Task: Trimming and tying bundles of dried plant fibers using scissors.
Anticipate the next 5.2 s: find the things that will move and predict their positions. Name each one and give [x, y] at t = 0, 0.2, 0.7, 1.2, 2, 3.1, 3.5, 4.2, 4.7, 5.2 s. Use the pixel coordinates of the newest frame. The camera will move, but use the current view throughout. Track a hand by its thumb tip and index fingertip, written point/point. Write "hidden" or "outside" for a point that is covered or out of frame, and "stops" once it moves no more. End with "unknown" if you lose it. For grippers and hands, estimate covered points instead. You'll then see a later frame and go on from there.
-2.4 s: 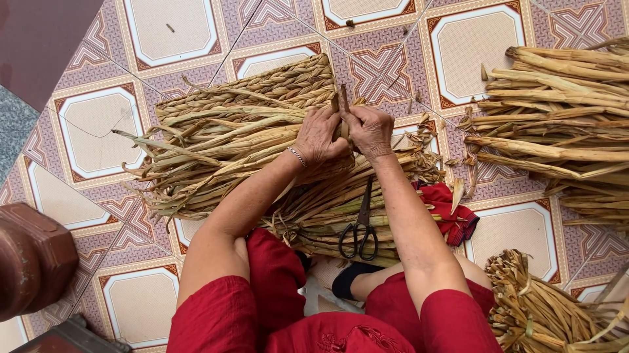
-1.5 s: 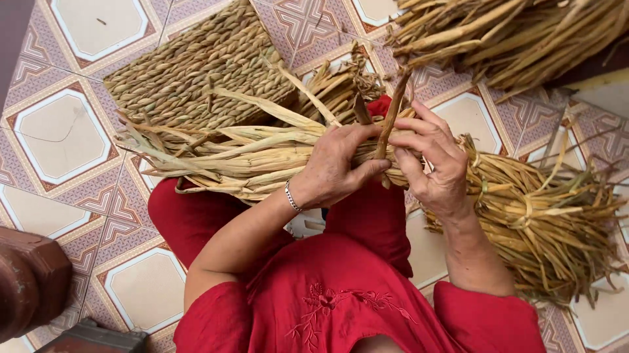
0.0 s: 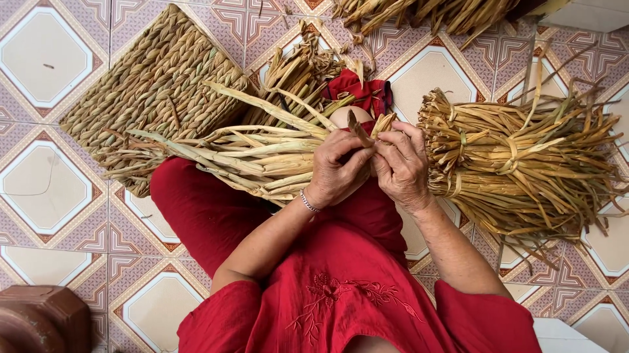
bundle of pale dried fibers: [280, 159] [281, 159] [280, 159] [278, 160] [286, 159] [282, 156] [285, 159] [285, 160] [285, 158] [299, 178]
left hand: [371, 153]/[369, 144] [371, 157]/[353, 136] [364, 150]/[352, 133] [364, 143]/[353, 136] [373, 156]/[373, 143] [365, 141]/[361, 127] [358, 155]/[369, 139] [364, 169]/[371, 147] [362, 152]/[360, 138] [355, 146]/[355, 138]
right hand: [372, 150]/[376, 143] [372, 150]/[376, 142] [369, 156]/[379, 134] [367, 154]/[369, 145] [389, 125]/[404, 115] [370, 173]/[376, 166] [367, 177]/[367, 166] [368, 167]/[375, 160] [372, 162]/[392, 137] [375, 173]/[373, 168]

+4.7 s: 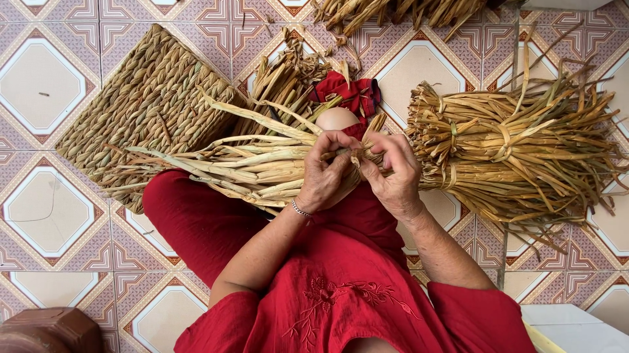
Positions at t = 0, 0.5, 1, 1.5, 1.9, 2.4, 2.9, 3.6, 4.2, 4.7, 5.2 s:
bundle of pale dried fibers: [275, 165] [290, 182] [294, 188] [296, 182] [315, 149] [309, 166] [314, 167] [307, 172] [304, 162] [317, 115] [319, 103]
left hand: [350, 152]/[347, 139] [343, 147]/[342, 140] [349, 149]/[358, 141] [347, 153]/[355, 136] [339, 99]/[331, 82] [326, 97]/[331, 80] [324, 122]/[335, 89] [317, 114]/[325, 94] [318, 124]/[311, 99] [328, 167]/[291, 91] [331, 157]/[283, 86]
right hand: [359, 161]/[376, 135] [364, 172]/[361, 167] [365, 174]/[365, 171] [370, 170]/[403, 131] [374, 119]/[376, 85] [372, 105]/[346, 93] [358, 106]/[345, 98] [357, 117]/[333, 105] [373, 99]/[347, 82] [374, 62]/[350, 50] [324, 143]/[317, 95]

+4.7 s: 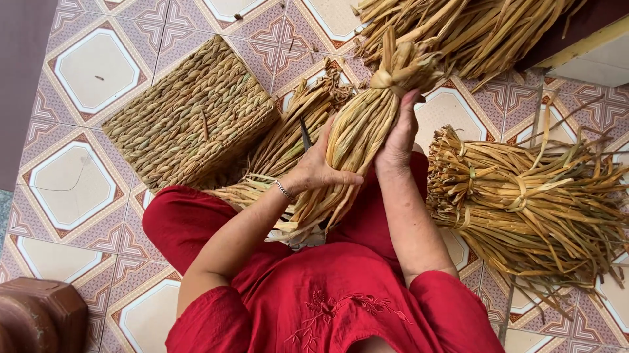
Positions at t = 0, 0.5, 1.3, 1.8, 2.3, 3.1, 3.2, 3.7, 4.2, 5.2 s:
bundle of pale dried fibers: [356, 137] [360, 127] [354, 134] [322, 153] [261, 155] [76, 156] [73, 160] [75, 151] [98, 136] [245, 116]
long single dried fiber strand: hidden hidden hidden hidden hidden hidden hidden hidden [307, 94] [374, 92]
left hand: [358, 187]/[335, 111] [360, 179]/[331, 105] [359, 184]/[333, 108] [341, 208]/[327, 144] [301, 178]/[284, 153] [128, 150]/[107, 141] [124, 151]/[101, 143] [135, 154]/[113, 139] [166, 145]/[156, 130] [264, 148]/[254, 118]
right hand: [420, 99]/[396, 84] [360, 164]/[357, 118] [342, 151]/[354, 118] [319, 188]/[326, 134] [276, 175]/[281, 109] [332, 139]/[331, 139] [333, 148]/[332, 147] [329, 134]/[328, 132] [304, 100]/[310, 108] [283, 89]/[275, 82]

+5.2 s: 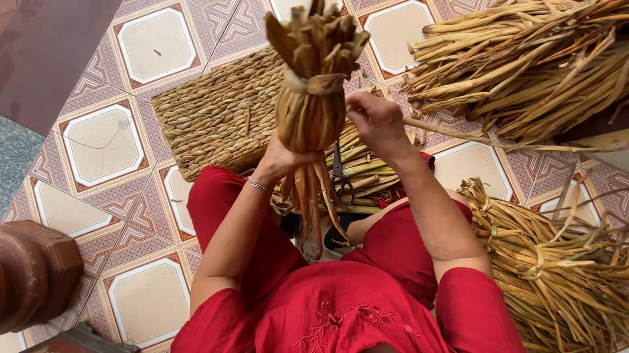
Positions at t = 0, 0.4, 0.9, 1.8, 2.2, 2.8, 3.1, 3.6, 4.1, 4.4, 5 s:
bundle of pale dried fibers: [310, 120] [273, 97] [327, 94] [375, 150] [387, 164] [378, 134] [341, 98] [339, 138] [337, 150] [345, 158] [348, 167]
black scissors: [338, 176] [338, 176] [338, 176] [338, 176] [338, 176] [338, 176] [338, 176] [333, 187] [378, 177] [449, 128] [410, 111]
long single dried fiber strand: [442, 130] [363, 122] [350, 126] [355, 124] [354, 140] [345, 117] [300, 86] [309, 116] [317, 124] [325, 131] [332, 144]
left hand: [319, 155]/[315, 123] [304, 138]/[297, 113] [332, 136]/[331, 111] [366, 150]/[368, 132] [375, 161]/[373, 151] [354, 131]/[350, 136] [310, 94]/[320, 101] [316, 132]/[313, 136] [322, 142]/[317, 145] [328, 150]/[321, 152] [333, 159]/[325, 161]
right hand: [352, 104]/[348, 96] [358, 125]/[360, 114] [360, 141]/[359, 133] [368, 140]/[379, 139] [365, 145]/[374, 136] [399, 161]/[401, 159] [379, 163]/[379, 163] [332, 200]/[341, 193] [371, 167]/[377, 161] [449, 143]/[449, 123] [404, 128]/[406, 111]

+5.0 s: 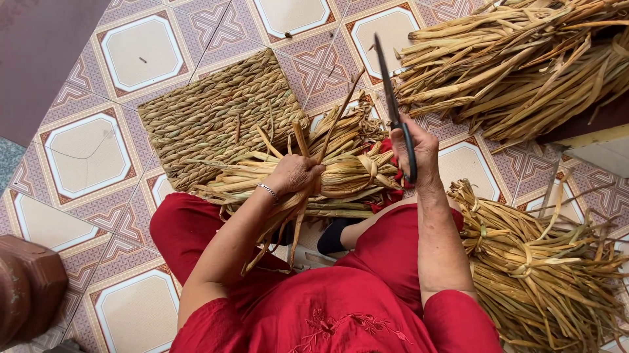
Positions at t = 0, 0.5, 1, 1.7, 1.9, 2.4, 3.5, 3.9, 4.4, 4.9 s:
bundle of pale dried fibers: [339, 175] [321, 126] [330, 123] [358, 136] [359, 136] [366, 140] [361, 140] [362, 137] [356, 132] [358, 131]
black scissors: [395, 118] [375, 158] [360, 188] stops
long single dried fiber strand: [322, 152] [284, 119] [292, 126] [318, 138] [316, 140] [310, 133] [325, 163] [330, 159] [348, 158] [350, 147]
left hand: [323, 167]/[316, 170] [298, 130]/[301, 124] [305, 132]/[309, 129] [332, 149]/[336, 138] [322, 149]/[316, 123] [317, 157]/[329, 142] [319, 180]/[326, 166] [326, 175]/[327, 158] [333, 159]/[343, 149] [333, 165]/[349, 145]
right hand: [390, 134]/[392, 117] [372, 164]/[379, 160] [340, 160]/[344, 146] [333, 160]/[339, 138] [335, 158]/[341, 138] [342, 159]/[348, 138] [345, 171]/[344, 150] [352, 160]/[344, 143] [376, 138]/[346, 130] [382, 143]/[348, 133]

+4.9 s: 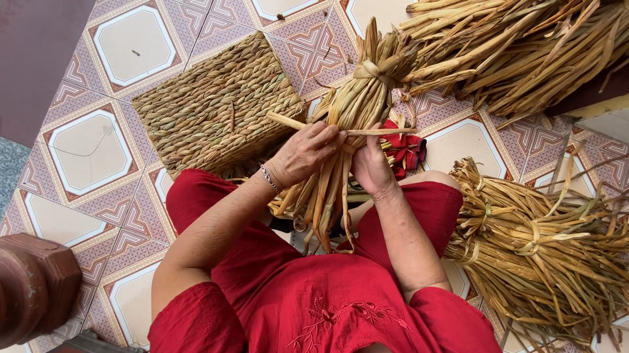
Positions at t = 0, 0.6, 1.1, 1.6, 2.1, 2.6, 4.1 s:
bundle of pale dried fibers: [354, 116] [359, 121] [365, 124] [376, 129] [359, 140] [367, 151] [381, 156]
long single dried fiber strand: [346, 132] [349, 145] [306, 117] [359, 162] [343, 181] hidden hidden
left hand: [330, 152]/[345, 131] [339, 153]/[351, 135] [353, 159]/[352, 152] [359, 133]/[347, 111] [353, 158]/[361, 119] [378, 179]/[378, 138] [384, 176]/[381, 157]
right hand: [380, 127]/[344, 118] [378, 132]/[351, 121] [375, 139]/[362, 130] [389, 138]/[382, 119] [378, 159]/[377, 108] [361, 161]/[370, 123] [377, 140]/[389, 122]

